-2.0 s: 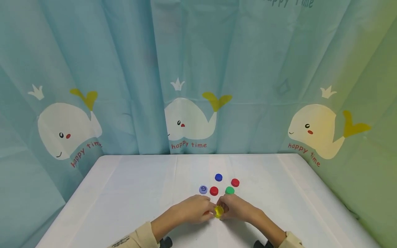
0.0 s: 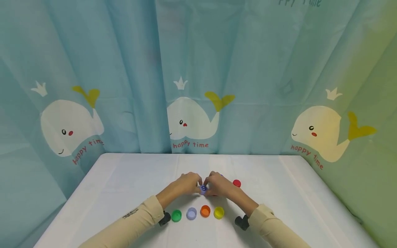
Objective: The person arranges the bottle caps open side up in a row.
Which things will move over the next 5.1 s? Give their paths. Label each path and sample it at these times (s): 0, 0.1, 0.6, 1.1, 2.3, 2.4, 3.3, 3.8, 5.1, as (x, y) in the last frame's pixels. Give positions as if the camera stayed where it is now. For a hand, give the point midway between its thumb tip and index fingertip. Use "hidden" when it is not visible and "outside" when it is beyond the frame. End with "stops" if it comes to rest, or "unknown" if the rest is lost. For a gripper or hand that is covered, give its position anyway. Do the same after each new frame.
light purple bottle cap with dark swirl: (203, 189) (204, 188) (204, 178) (205, 182) (226, 201) (227, 202) (233, 213) stops
left hand: (202, 190) (202, 189) (203, 177) (204, 185) (221, 204) (222, 207) (227, 219) (226, 222) (212, 194)
right hand: (204, 191) (204, 190) (204, 181) (206, 184) (225, 202) (226, 205) (233, 216) (233, 218) (231, 207)

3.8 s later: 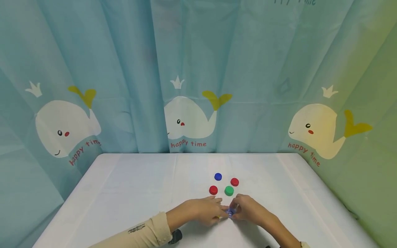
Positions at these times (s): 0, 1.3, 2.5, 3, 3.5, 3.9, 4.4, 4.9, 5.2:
red bottle cap: (213, 190) (213, 190) (213, 191) (213, 188) (210, 183) (208, 187) (212, 189) (221, 194) (227, 198)
left hand: (224, 221) (210, 193) (209, 194) (211, 191) (209, 185) (208, 188) (211, 189) (219, 197) (225, 197)
right hand: (232, 216) (229, 205) (212, 194) (212, 191) (210, 187) (210, 189) (214, 192) (221, 195) (226, 199)

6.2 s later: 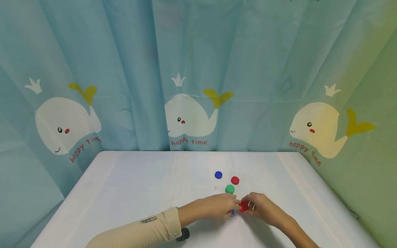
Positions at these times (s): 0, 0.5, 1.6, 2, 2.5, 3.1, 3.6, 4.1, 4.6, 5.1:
dark blue bottle cap: (218, 175) (218, 175) (218, 175) (218, 175) (218, 175) (218, 173) (216, 170) (223, 172) (229, 181) (240, 195)
left hand: (237, 214) (235, 218) (214, 179) (210, 179) (211, 180) (212, 177) (214, 173) (219, 173) (226, 184) (238, 199)
right hand: (244, 211) (242, 215) (231, 183) (226, 178) (220, 179) (219, 176) (216, 173) (223, 177) (228, 181) (240, 198)

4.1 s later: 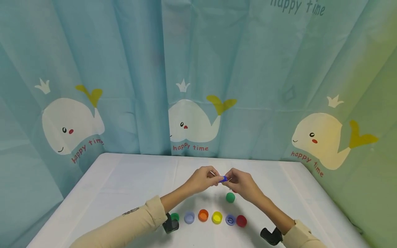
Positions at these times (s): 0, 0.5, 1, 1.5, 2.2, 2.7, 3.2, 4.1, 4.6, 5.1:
dark blue bottle cap: (224, 179) (230, 188) (240, 203) (252, 214) (254, 221) stops
left hand: (220, 180) (227, 191) (239, 207) (245, 224) (247, 230) (249, 231) (247, 232) (225, 194) (223, 196) (228, 198)
right hand: (224, 184) (229, 189) (240, 206) (251, 217) (253, 225) (254, 227) (254, 226) (243, 204) (235, 199) (231, 199)

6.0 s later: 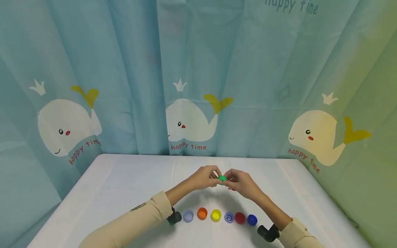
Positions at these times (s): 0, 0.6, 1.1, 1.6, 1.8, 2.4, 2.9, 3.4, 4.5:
green bottle cap: (222, 179) (219, 178) (233, 190) (251, 201) (256, 204) (263, 216) (265, 222) stops
left hand: (221, 181) (218, 178) (232, 192) (246, 201) (250, 205) (255, 225) (260, 230) stops
right hand: (222, 182) (218, 181) (231, 193) (250, 203) (255, 206) (262, 219) (264, 226) (268, 230) (266, 229)

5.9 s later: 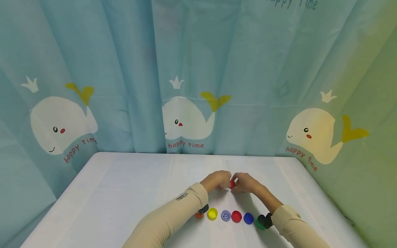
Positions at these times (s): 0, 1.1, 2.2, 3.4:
red bottle cap: (232, 184) (234, 178) (260, 203) (275, 226)
left hand: (228, 186) (233, 177) (260, 209) (270, 240)
right hand: (233, 188) (234, 181) (259, 206) (276, 231)

